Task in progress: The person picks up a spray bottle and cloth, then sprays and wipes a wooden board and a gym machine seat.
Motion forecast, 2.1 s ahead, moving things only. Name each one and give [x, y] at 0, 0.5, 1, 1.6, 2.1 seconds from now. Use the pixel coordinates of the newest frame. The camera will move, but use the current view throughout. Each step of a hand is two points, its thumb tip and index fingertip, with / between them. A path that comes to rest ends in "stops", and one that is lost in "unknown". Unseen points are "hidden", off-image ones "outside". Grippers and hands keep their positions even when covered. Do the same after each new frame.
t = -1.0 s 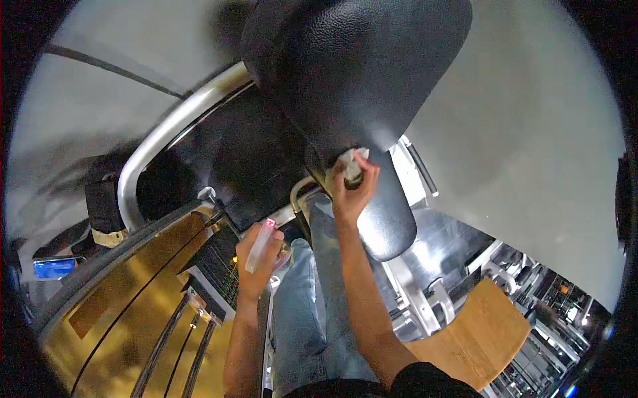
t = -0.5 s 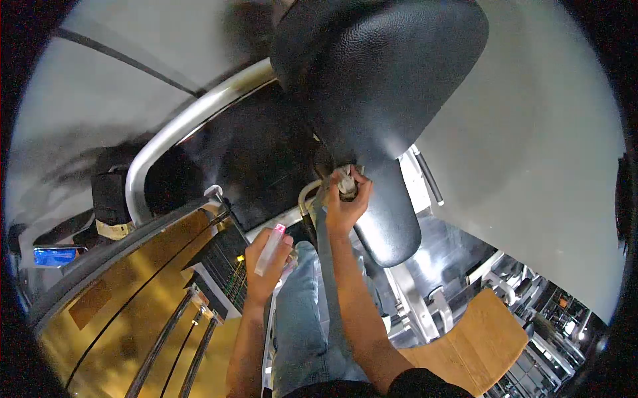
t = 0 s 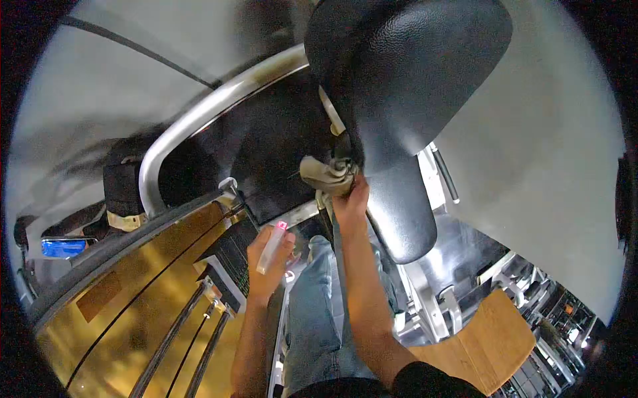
small clear spray bottle with pink top: [271, 248] [269, 246] [286, 229] [311, 213] [337, 197]
crumpled beige cleaning cloth: [330, 174] [339, 180] [379, 175] [374, 182] [377, 181]
left hand: [291, 234]/[289, 238] [292, 233]/[287, 237] [310, 221]/[305, 226] [334, 207]/[327, 211] [360, 193]/[352, 194]
right hand: [357, 167]/[346, 156] [359, 169]/[347, 157] [378, 171]/[389, 166] [374, 175]/[386, 171] [388, 169]/[394, 170]

